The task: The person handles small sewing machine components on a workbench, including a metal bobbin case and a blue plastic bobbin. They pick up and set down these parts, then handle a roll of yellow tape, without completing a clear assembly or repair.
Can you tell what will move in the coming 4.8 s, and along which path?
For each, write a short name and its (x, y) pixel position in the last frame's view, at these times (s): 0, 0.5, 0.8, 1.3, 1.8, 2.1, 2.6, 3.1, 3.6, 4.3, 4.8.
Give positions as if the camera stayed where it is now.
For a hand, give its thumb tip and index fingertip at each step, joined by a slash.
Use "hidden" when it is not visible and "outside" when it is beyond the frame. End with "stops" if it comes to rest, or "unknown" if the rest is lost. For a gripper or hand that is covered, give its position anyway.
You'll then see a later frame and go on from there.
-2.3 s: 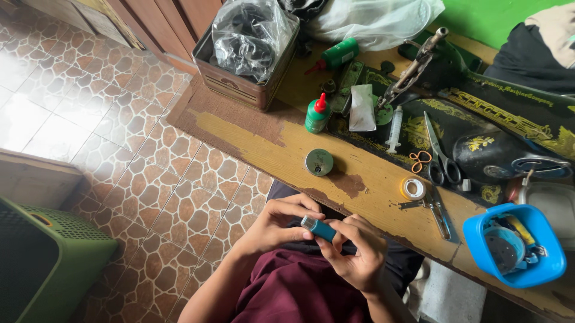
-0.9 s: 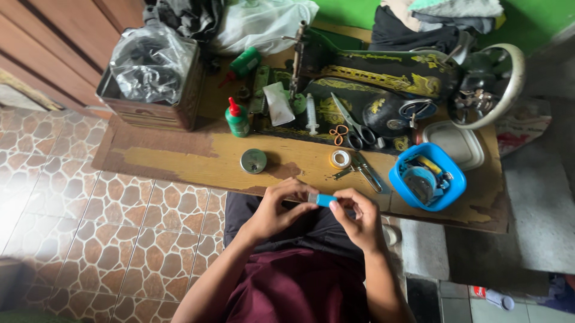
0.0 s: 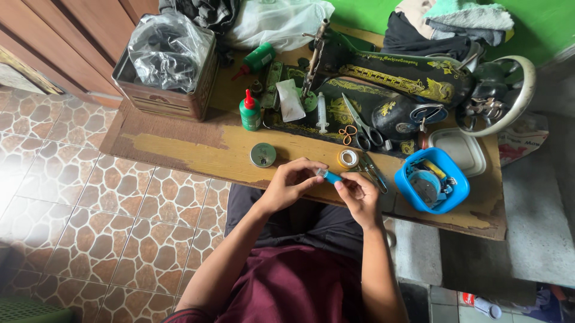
small translucent grey cap: (321, 172) (323, 170) (322, 171) (324, 178) (318, 179) (323, 184) (322, 178) (323, 181) (323, 181) (321, 176) (321, 176)
left hand: (321, 180)/(327, 168) (320, 175)/(325, 163) (319, 178)/(320, 169) (316, 182)/(319, 176) (321, 187)/(324, 174) (325, 194)/(324, 175) (322, 188)/(326, 174) stops

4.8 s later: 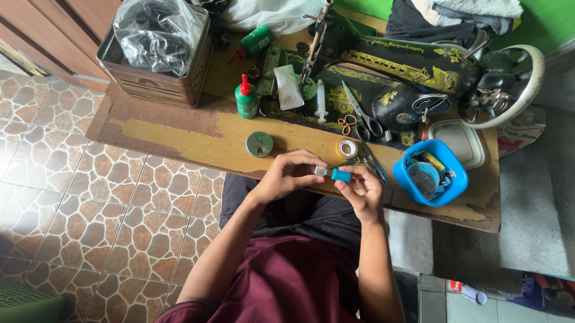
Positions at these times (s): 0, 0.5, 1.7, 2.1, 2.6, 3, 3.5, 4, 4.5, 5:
small blue plastic stick: (341, 175) (338, 177) (334, 179) (333, 181) (335, 180) (336, 178) (334, 181) (335, 181) (334, 176) (326, 175)
left hand: (321, 182)/(326, 167) (323, 185)/(327, 169) (321, 186)/(327, 171) (322, 188)/(326, 172) (320, 184)/(327, 172) (320, 183)/(325, 169) (322, 188)/(328, 172) (325, 186)/(330, 173) (321, 176)/(327, 163) (320, 169)/(328, 156)
right hand: (338, 184)/(343, 170) (336, 185)/(339, 172) (331, 188)/(334, 174) (331, 189)/(332, 176) (332, 189)/(337, 177) (334, 188)/(338, 175) (333, 190)/(336, 177) (333, 189)/(336, 180) (331, 188)/(336, 174) (326, 188)/(333, 169)

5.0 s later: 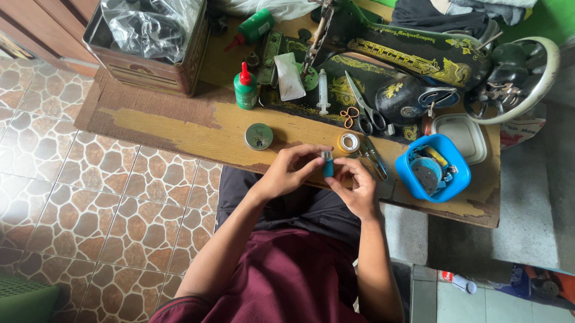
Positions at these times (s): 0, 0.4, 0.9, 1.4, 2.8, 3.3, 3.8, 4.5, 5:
small translucent grey cap: (327, 156) (329, 156) (341, 164) (342, 171) (338, 170) (341, 173) (341, 176) (336, 176) (336, 177)
left hand: (322, 162)/(331, 149) (324, 172)/(335, 142) (328, 179)/(341, 151) (330, 184)/(331, 163) (321, 176)/(321, 164) (319, 178)/(319, 164) (319, 178)/(321, 166) stops
right hand: (328, 181)/(335, 162) (332, 179)/(337, 159) (339, 173)/(342, 157) (333, 177)/(337, 165) (339, 178)/(343, 169) (335, 180)/(340, 168) (335, 182)/(341, 169) (331, 183)/(334, 171) (330, 184)/(334, 172)

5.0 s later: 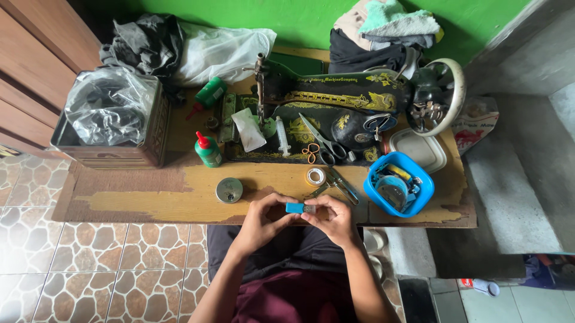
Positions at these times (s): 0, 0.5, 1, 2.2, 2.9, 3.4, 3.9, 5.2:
small blue plastic stick: (295, 208) (292, 205) (294, 200) (382, 202) (431, 186) hidden hidden hidden
small translucent grey cap: (310, 209) (306, 208) (307, 206) (395, 210) hidden hidden hidden hidden
roll of yellow tape: (315, 177) (315, 177) (315, 177) (315, 177) (315, 177) (315, 177) (315, 177) (304, 177)
left hand: (294, 216)/(295, 203) (293, 214)/(295, 199) (291, 211)/(292, 181) (376, 209)/(387, 195) (410, 199)/(418, 172) (402, 205)/(408, 173) (350, 199)/(350, 185) (284, 215)/(272, 184)
right hand: (307, 217)/(308, 205) (309, 220)/(306, 203) (306, 216)/(306, 200) (388, 215)/(399, 201) (419, 184)/(429, 176) (413, 179)/(422, 173) (392, 194)/(400, 183) (304, 191)/(305, 184)

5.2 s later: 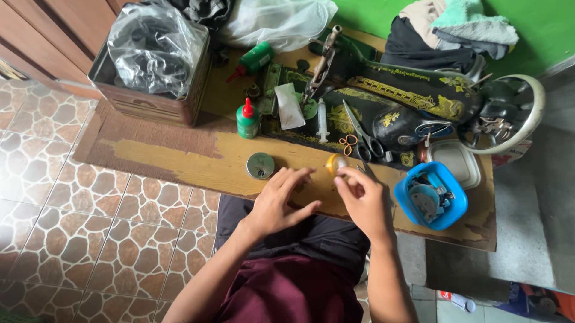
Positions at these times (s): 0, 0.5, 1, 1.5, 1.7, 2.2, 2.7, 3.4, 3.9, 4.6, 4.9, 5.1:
roll of yellow tape: (337, 165) (312, 184) (314, 182) (311, 184) (315, 183) (316, 182) (317, 184) (320, 185) (316, 185) (309, 181) stops
left hand: (317, 204)/(312, 169) (313, 203)/(314, 167) (311, 194)/(314, 162) (309, 195)/(312, 161) (310, 194)/(317, 157) (313, 195)/(315, 156) (313, 200)/(317, 164) (313, 199)/(315, 166) (310, 198)/(312, 170) (306, 192)/(309, 164) (307, 195)/(309, 165) (308, 199)/(310, 168)
right hand: (340, 182)/(341, 174) (323, 199)/(320, 189) (319, 197)/(319, 190) (318, 193)/(318, 185) (319, 196)/(318, 186) (318, 197)/(320, 188) (320, 202)/(324, 171) (315, 202)/(326, 170) (323, 198)/(337, 171) (315, 202)/(317, 191) (320, 203)/(332, 174) (323, 202)/(346, 172)

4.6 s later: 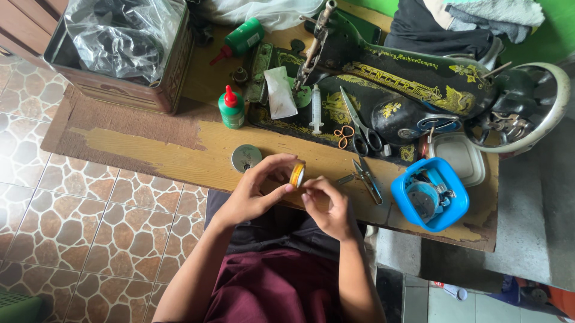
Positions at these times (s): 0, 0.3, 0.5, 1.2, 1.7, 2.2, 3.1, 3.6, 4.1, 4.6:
roll of yellow tape: (297, 175) (297, 176) (298, 176) (301, 183) (300, 183) (307, 182) (301, 185) (302, 182) stops
left hand: (293, 189)/(296, 157) (294, 191)/(296, 159) (295, 195)/(297, 162) (295, 198)/(299, 164) (293, 195)/(296, 161) (298, 203)/(300, 165) (300, 203)/(301, 171) (300, 201)/(301, 169) stops
right hand: (304, 196)/(306, 185) (309, 198)/(322, 168) (311, 198)/(337, 166) (306, 202)/(311, 179) (304, 198)/(303, 197) (304, 200)/(302, 182) (297, 204)/(305, 189) (301, 201)/(305, 183) (303, 200)/(317, 170) (303, 200)/(322, 168)

